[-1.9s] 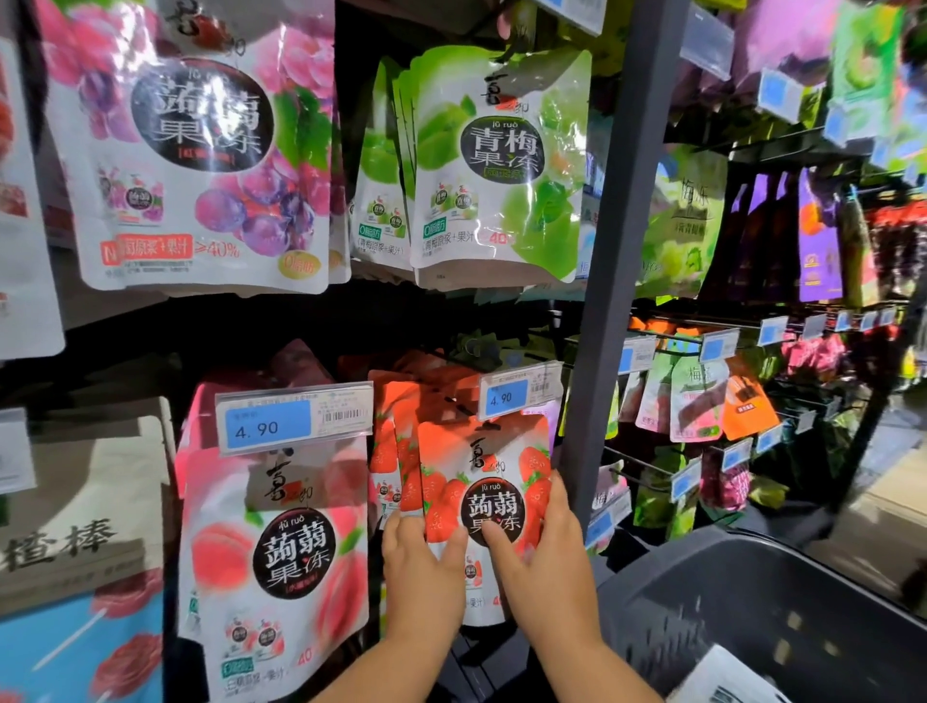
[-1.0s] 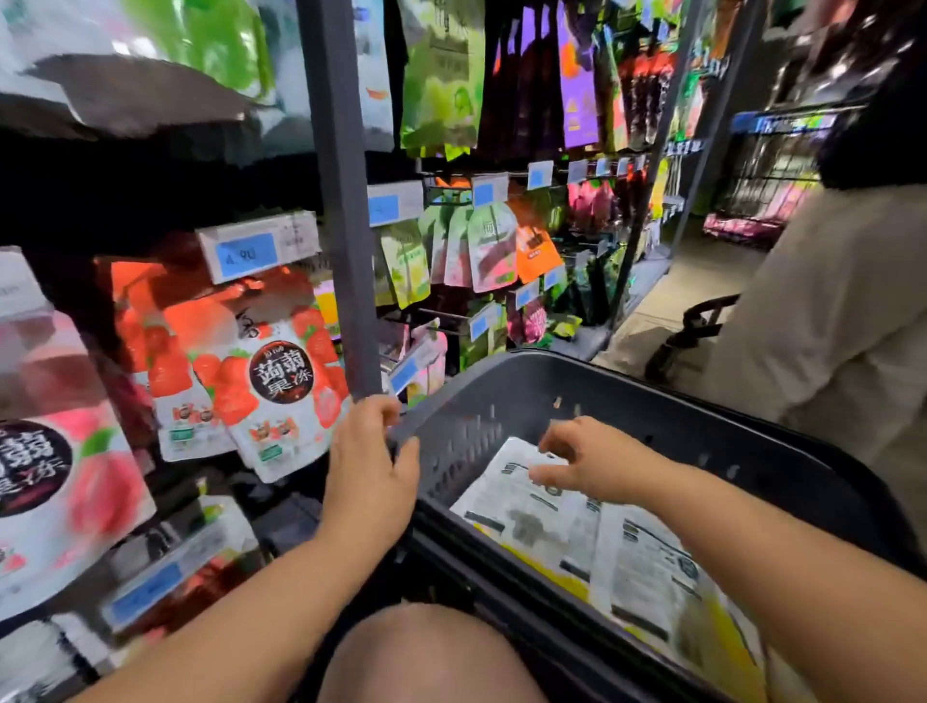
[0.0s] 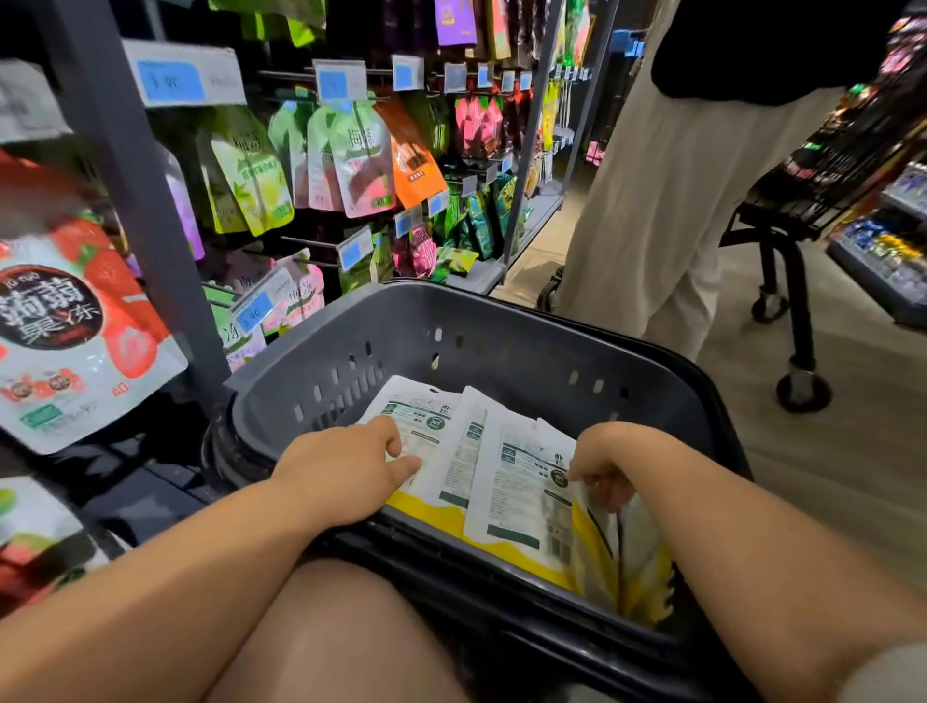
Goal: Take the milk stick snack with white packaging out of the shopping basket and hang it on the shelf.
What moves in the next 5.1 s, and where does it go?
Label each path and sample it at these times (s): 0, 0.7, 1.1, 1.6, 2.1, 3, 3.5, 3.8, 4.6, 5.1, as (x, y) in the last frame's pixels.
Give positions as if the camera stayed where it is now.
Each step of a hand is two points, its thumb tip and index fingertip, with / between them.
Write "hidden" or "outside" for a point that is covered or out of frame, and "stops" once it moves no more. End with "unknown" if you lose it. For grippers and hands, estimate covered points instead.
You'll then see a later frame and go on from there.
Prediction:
white and yellow milk stick pouch: (594, 544) (548, 481) (469, 374) (416, 360) (421, 373) (423, 376) (381, 344) (315, 276) outside hidden
white and yellow milk stick pouch: (646, 562) (646, 562) (646, 562) (646, 562) (646, 562) (598, 439) (557, 357) (424, 204) hidden hidden
left hand: (419, 448)/(396, 450) (422, 446)/(395, 446) (429, 435)/(393, 441) (416, 405)/(407, 413) (403, 405)/(394, 425) (404, 405)/(400, 416) (370, 367)/(374, 363) (320, 288)/(334, 301) outside unknown
right hand: (574, 481)/(597, 489) (514, 428)/(530, 440) (519, 350)/(525, 376) (495, 355)/(492, 374) (603, 400)/(633, 415) (585, 408)/(586, 403) (597, 331)/(594, 315) (551, 217)/(559, 215) outside unknown

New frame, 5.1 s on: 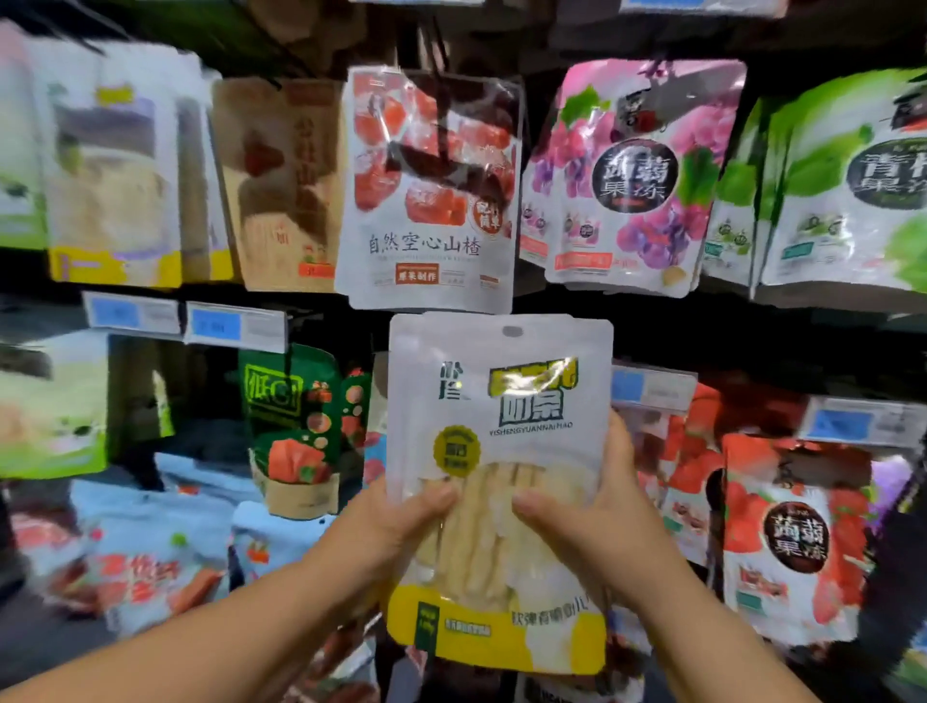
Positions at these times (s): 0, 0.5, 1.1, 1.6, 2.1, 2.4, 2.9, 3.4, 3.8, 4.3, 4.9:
white and yellow milk stick pouch: (397, 464) (37, 460) outside outside outside outside outside outside outside (69, 447) (57, 444)
white and yellow milk stick pouch: (503, 493) (167, 469) (27, 480) (17, 476) (39, 444) (46, 443) (92, 423) outside outside hidden hidden
left hand: (469, 489)/(467, 465) (143, 489)/(203, 478) (17, 493)/(48, 476) outside outside outside outside outside (10, 476)/(51, 478) (72, 480)/(78, 485) (53, 484)/(87, 483)
right hand: (506, 502)/(572, 402) (219, 491)/(259, 450) (101, 503)/(131, 477) (127, 492)/(124, 463) (146, 457)/(144, 439) (155, 450)/(156, 436) (188, 425)/(207, 423) (58, 488)/(85, 470) (114, 499)/(111, 477) (142, 479)/(146, 458) (123, 482)/(148, 464)

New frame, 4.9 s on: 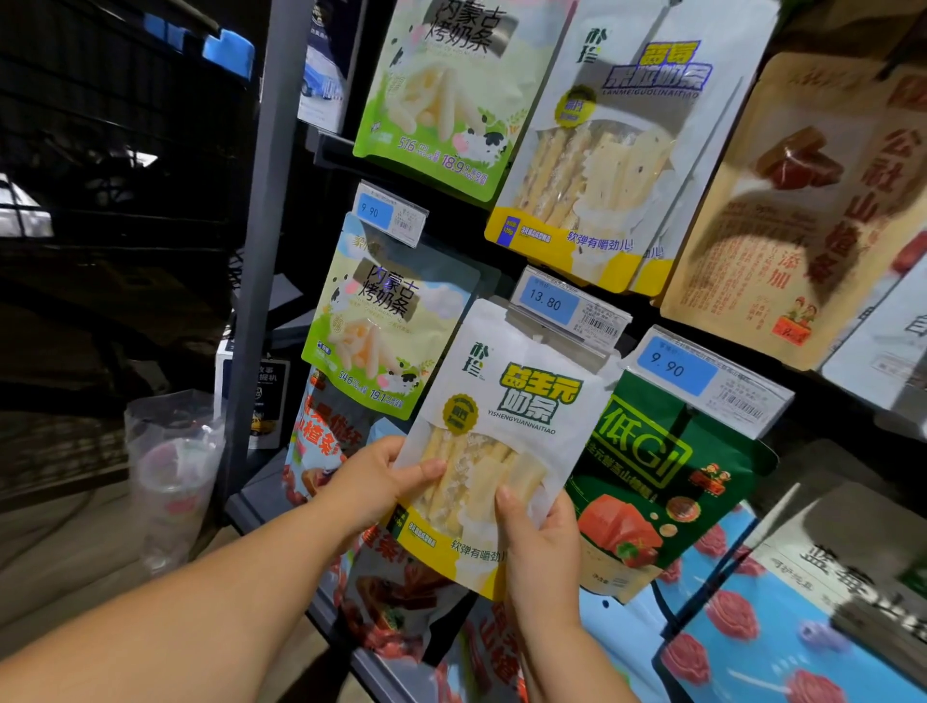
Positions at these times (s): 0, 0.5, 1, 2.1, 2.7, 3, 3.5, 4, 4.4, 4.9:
white and yellow milk stick pouch: (500, 442) (500, 435) (509, 436) (519, 436) hidden hidden hidden hidden hidden hidden
left hand: (450, 462)/(441, 453) (446, 444)/(436, 443) (456, 440)/(443, 444) (715, 691)/(695, 683) unknown
right hand: (500, 489)/(507, 469) (502, 470)/(510, 454) (512, 465)/(522, 453) (778, 697)/outside unknown

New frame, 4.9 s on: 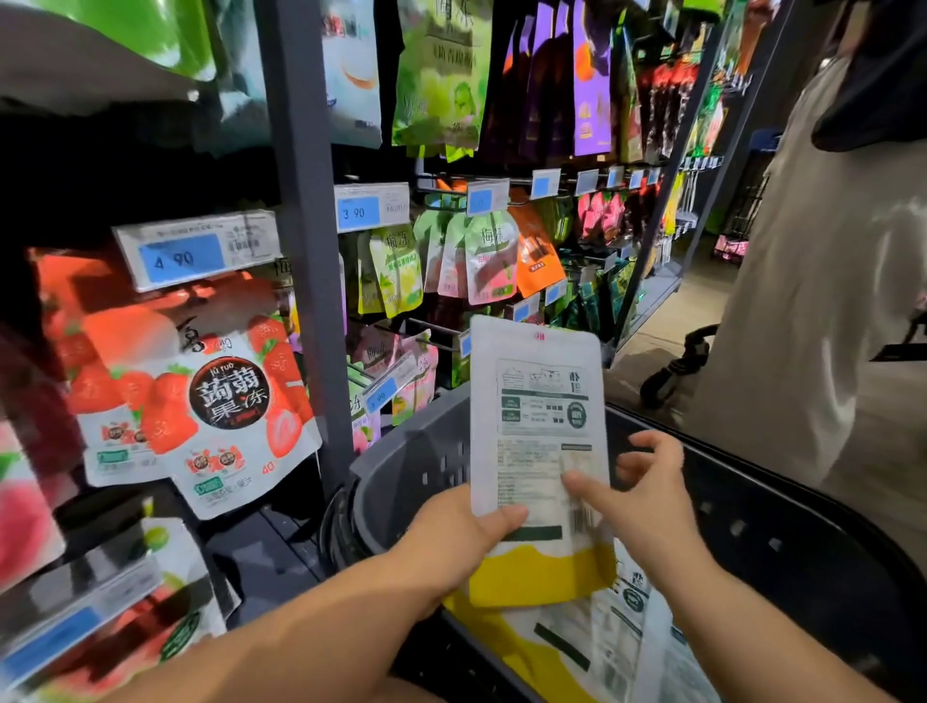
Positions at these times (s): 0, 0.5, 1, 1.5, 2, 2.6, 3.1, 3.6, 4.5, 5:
white and yellow milk stick pouch: (539, 461) (528, 426) (551, 426) (536, 437) (496, 435) (499, 440) (496, 442) (461, 405) outside hidden
white and yellow milk stick pouch: (616, 631) (616, 631) (616, 631) (616, 631) (616, 631) outside (653, 638) (642, 496) outside hidden
left hand: (521, 505)/(525, 483) (504, 469)/(522, 452) (535, 526)/(558, 477) (533, 492)/(500, 455) (483, 476)/(464, 459) (484, 479)/(465, 464) (485, 480)/(464, 465) (461, 451)/(443, 448) outside unknown
right hand: (565, 475)/(622, 443) (530, 479)/(549, 456) (549, 449)/(542, 430) (582, 445)/(555, 442) (628, 556)/(656, 587) (643, 579)/(665, 609) (612, 520)/(616, 537) (659, 423)/(653, 450) (44, 261)/(36, 324) unknown

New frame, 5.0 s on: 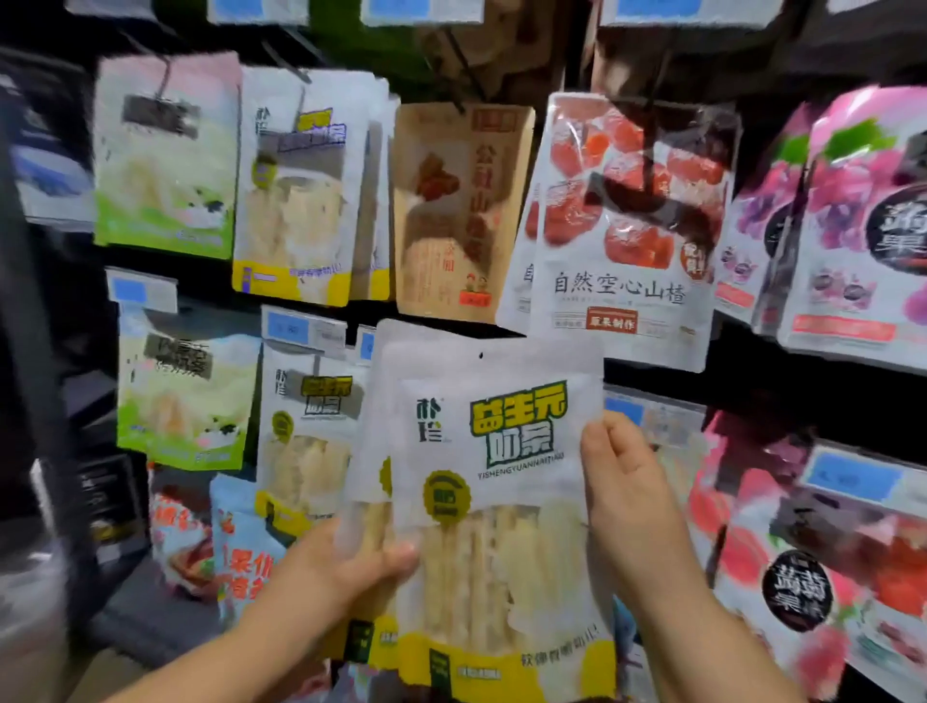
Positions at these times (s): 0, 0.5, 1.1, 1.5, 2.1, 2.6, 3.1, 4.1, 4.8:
white and yellow milk stick pouch: (369, 486) (190, 465) (109, 482) (106, 473) (92, 472) (130, 471) (208, 490) (279, 442) (267, 439)
white and yellow milk stick pouch: (495, 519) (325, 467) (258, 504) (280, 472) (299, 446) (299, 437) (328, 405) hidden hidden
left hand: (434, 531)/(411, 543) (260, 515)/(268, 494) (131, 518)/(130, 517) (123, 513)/(115, 512) (115, 505)/(106, 498) (146, 511)/(149, 497) (197, 529)/(205, 526) (246, 506)/(213, 508) (372, 525)/(358, 527)
right hand: (576, 413)/(554, 435) (347, 510)/(363, 447) (260, 534)/(285, 504) (286, 497)/(310, 468) (301, 471)/(319, 451) (306, 473)/(347, 461) (240, 543)/(267, 507) (290, 499)/(319, 505) (422, 520)/(419, 541)

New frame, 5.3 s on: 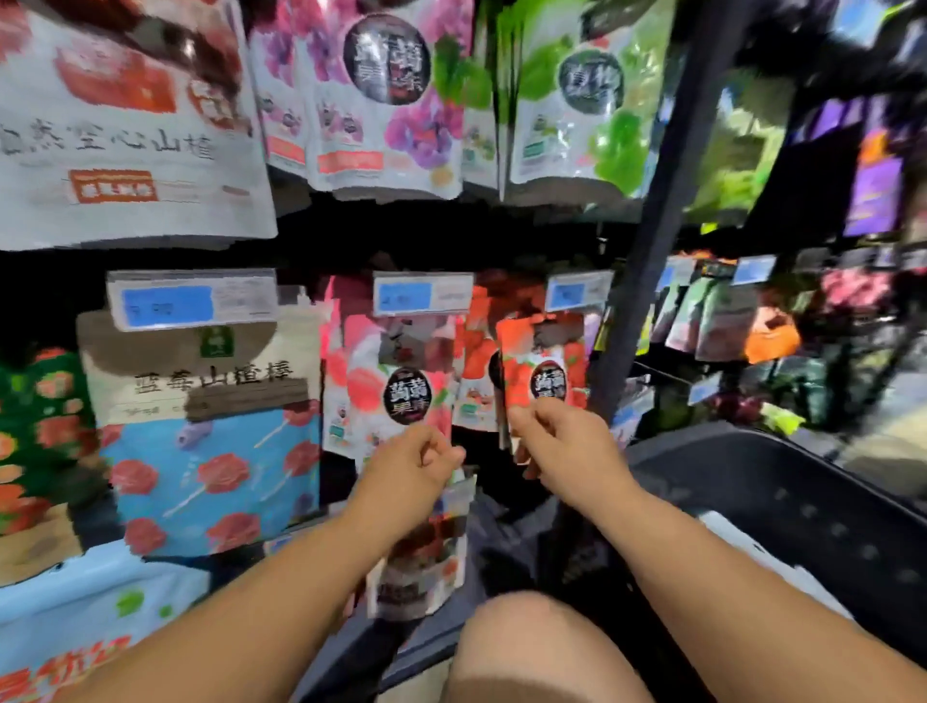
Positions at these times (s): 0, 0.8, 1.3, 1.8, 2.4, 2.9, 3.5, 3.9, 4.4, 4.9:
white and yellow milk stick pouch: hidden (849, 702) outside (840, 645) (851, 527) (802, 474) (814, 472) (824, 474) (806, 457) (762, 448)
left hand: (458, 450)/(444, 464) (764, 548)/(739, 540) (749, 574)/(721, 561) (760, 574)/(730, 562) (793, 527)/(791, 516) (783, 490)/(796, 484) (820, 511)/(824, 511) (788, 507)/(782, 489) (791, 498)/(769, 483) (750, 479)/(728, 473)
right hand: (509, 405)/(522, 444) (832, 615)/(849, 648) (837, 655)/outside (860, 606)/(844, 589) (883, 500)/(885, 489) (827, 501)/(842, 491) (833, 486)/(819, 458) (869, 494)/(829, 493) (901, 498)/(861, 527) (796, 644)/(826, 673)

